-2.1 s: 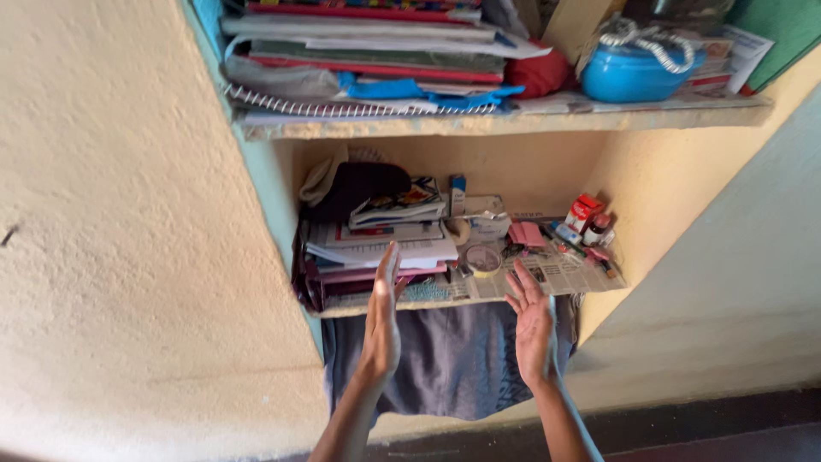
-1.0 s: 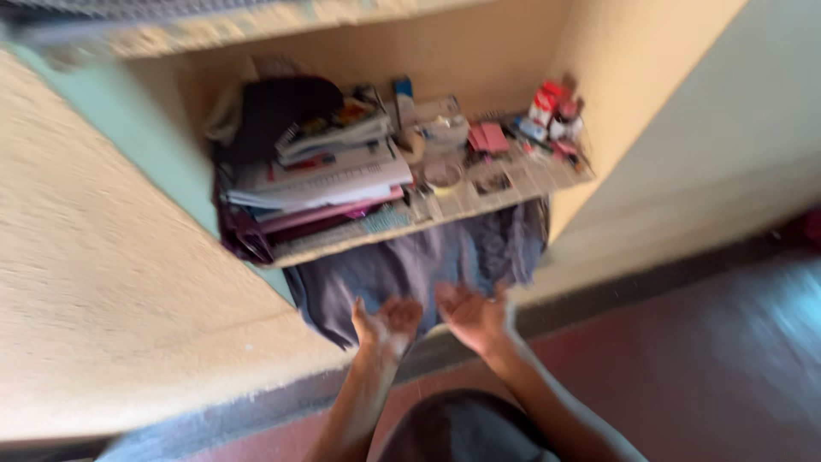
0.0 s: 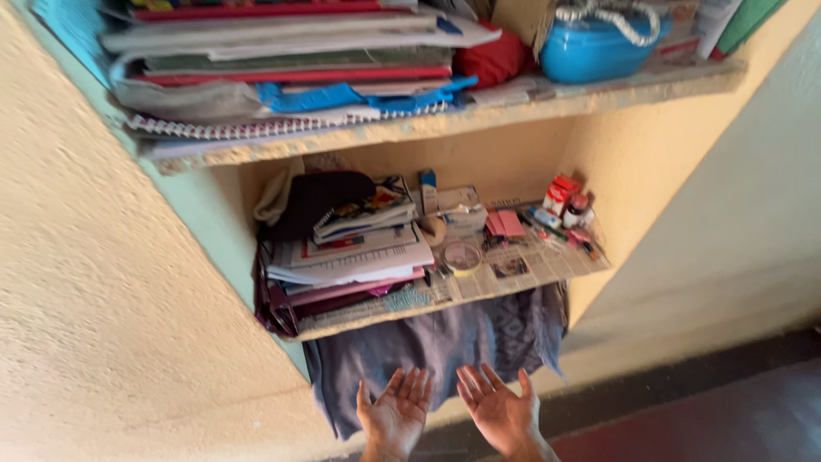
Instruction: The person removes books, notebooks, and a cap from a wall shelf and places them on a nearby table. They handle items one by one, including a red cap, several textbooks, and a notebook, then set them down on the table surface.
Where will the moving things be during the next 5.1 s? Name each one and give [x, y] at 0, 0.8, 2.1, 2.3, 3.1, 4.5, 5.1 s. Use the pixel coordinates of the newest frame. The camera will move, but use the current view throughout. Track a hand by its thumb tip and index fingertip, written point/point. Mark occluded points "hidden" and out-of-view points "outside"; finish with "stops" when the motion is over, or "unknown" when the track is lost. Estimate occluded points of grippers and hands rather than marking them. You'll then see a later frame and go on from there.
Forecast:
left hand: [361, 381]/[402, 373] [349, 355]/[386, 342] [362, 250]/[320, 219] [366, 255]/[330, 225] [363, 258]/[327, 230] [386, 266]/[348, 241] [390, 264]/[350, 238]
right hand: [522, 369]/[482, 364] [494, 342]/[458, 336] [405, 245]/[438, 203] [379, 246]/[410, 203] [370, 250]/[400, 212] [462, 250]/[490, 216] [462, 248]/[487, 214]

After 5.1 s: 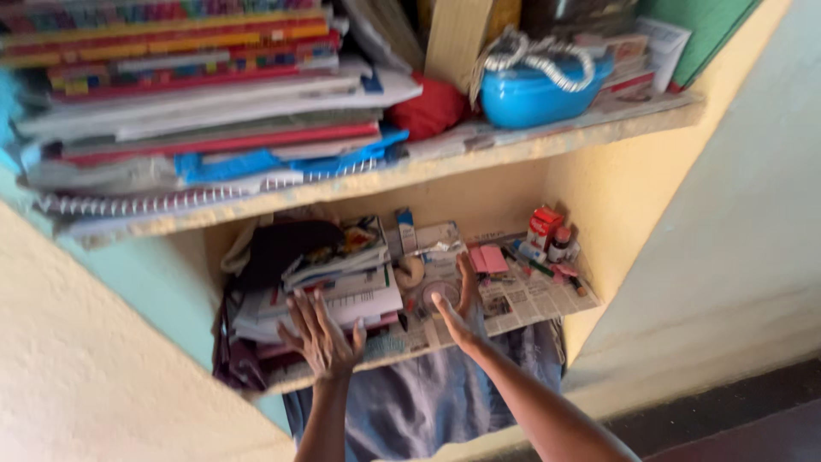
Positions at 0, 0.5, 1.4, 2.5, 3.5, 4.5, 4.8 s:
black cap with red brim: [285, 249] [285, 249] [285, 249] [285, 249] [285, 249] [377, 236] [424, 286]
cream cloth band: [240, 248] [240, 248] [240, 248] [240, 248] hidden [307, 230] [374, 266]
fluffy white bow headband: hidden hidden hidden hidden hidden [372, 205] [445, 272]
left hand: [359, 318]/[314, 294] [359, 320]/[319, 296] [362, 322]/[325, 295] [357, 324]/[323, 299] [312, 251]/[245, 224] [348, 270]/[356, 267] [430, 353]/[404, 315]
right hand: [433, 298]/[463, 255] [438, 294]/[471, 255] [421, 302]/[453, 257] [418, 305]/[444, 266] [433, 301]/[449, 254] [439, 255]/[417, 237] [464, 293]/[431, 286]

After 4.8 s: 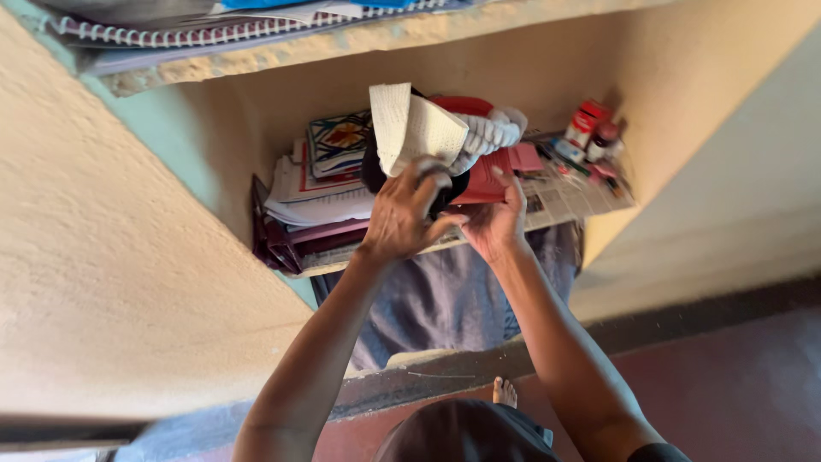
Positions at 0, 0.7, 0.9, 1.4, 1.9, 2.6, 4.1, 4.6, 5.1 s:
black cap with red brim: [455, 160] [512, 196] [539, 208] [498, 281] [364, 432] outside outside outside outside
cream cloth band: [410, 128] [430, 190] [467, 255] hidden hidden outside outside outside outside
fluffy white bow headband: [488, 132] [471, 248] [471, 297] [508, 413] outside hidden outside stops
left hand: [462, 213]/[440, 175] [466, 247]/[464, 216] [485, 301]/[474, 275] [512, 424]/[493, 392] outside unknown
right hand: [500, 163]/[464, 157] [568, 246]/[549, 230] [619, 268]/[591, 248] [601, 338]/[577, 324] outside outside outside outside unknown

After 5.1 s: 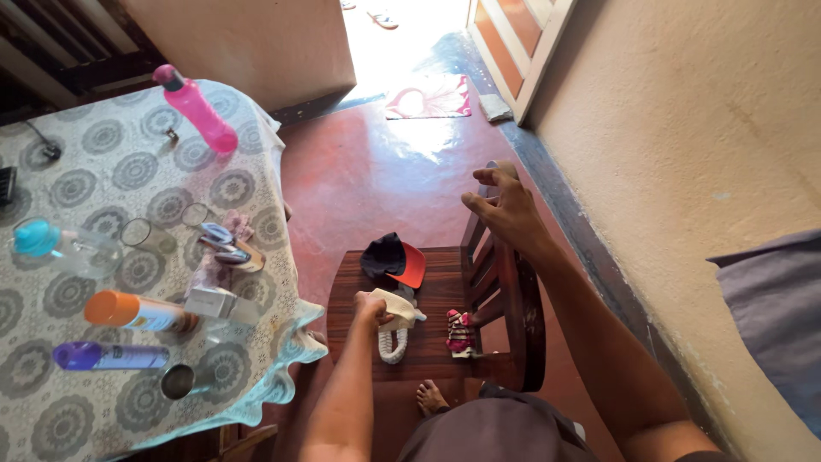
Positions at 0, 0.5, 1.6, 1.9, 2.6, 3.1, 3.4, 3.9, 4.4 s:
cream cloth band: [396, 309] [420, 327] hidden hidden hidden hidden hidden hidden hidden
left hand: [385, 309]/[388, 297] [425, 206]/[395, 192] outside outside outside outside outside outside outside
right hand: [466, 195]/[479, 174] [577, 203]/[585, 192] outside outside outside outside outside outside outside

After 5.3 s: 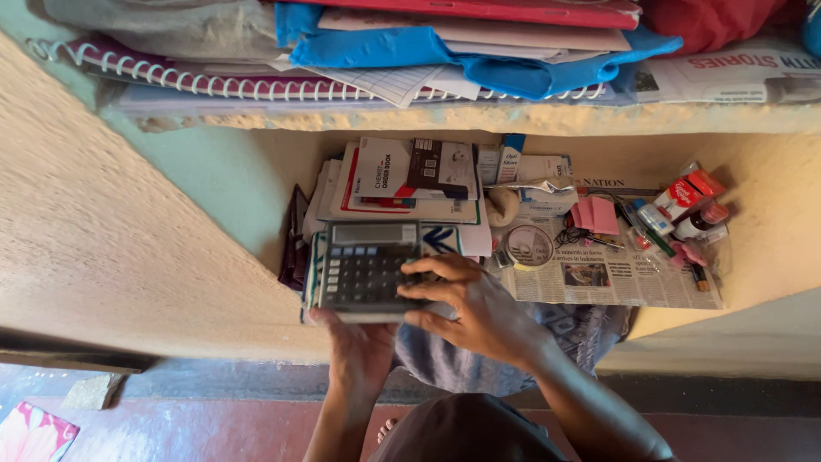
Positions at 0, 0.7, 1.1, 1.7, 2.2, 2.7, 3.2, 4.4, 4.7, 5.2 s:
embroidered floral pouch with notebooks: [430, 250] [443, 311] [460, 307] [493, 296] [447, 304] [472, 312] [431, 336] hidden hidden [405, 412]
black calculator: [372, 269] [388, 309] [403, 306] [435, 293] [449, 298] [417, 334] [367, 364] hidden hidden hidden
black and white printed card: [440, 168] [409, 171] [429, 204] [513, 155] [481, 256] [421, 308] [373, 341] hidden hidden hidden
Chemist Order Book: [398, 169] [390, 166] [411, 188] [445, 186] [445, 186] [445, 186] [419, 189] [316, 353] [299, 384] [308, 383]
left hand: [329, 307]/[367, 273] [374, 332]/[376, 303] [389, 331]/[384, 302] [419, 321]/[410, 298] [437, 302]/[434, 284] [413, 342]/[398, 317] [368, 372]/[353, 342] [294, 403]/[323, 359] [295, 413]/[303, 373] [295, 420]/[293, 386]
right hand: [412, 319]/[407, 294] [457, 174]/[446, 160] [452, 198]/[459, 189] [543, 143]/[538, 130] [500, 257]/[502, 255] [465, 252]/[465, 243] [459, 225]/[449, 198] [369, 427]/[345, 400] outside/[345, 440] [437, 250]/[437, 214]

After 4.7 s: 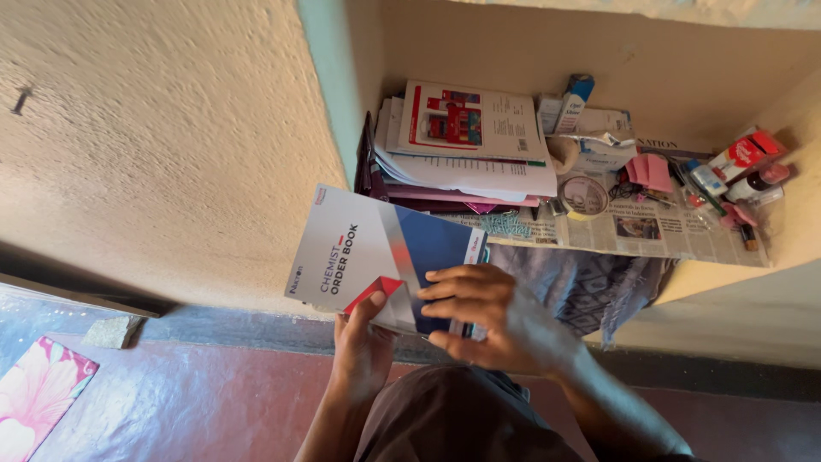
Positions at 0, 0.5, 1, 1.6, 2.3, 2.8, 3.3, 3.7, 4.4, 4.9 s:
embroidered floral pouch with notebooks: hidden [474, 302] [570, 282] outside outside outside outside outside outside outside
Chemist Order Book: [385, 263] [386, 271] [484, 253] [517, 334] outside outside outside outside outside outside
left hand: [376, 294]/[376, 267] [374, 302]/[366, 277] [477, 284]/[463, 262] [518, 372]/[478, 344] outside outside outside outside outside outside
right hand: [436, 338]/[428, 314] [501, 166]/[503, 131] [514, 157]/[500, 134] [567, 272]/[509, 244] outside outside outside outside outside outside

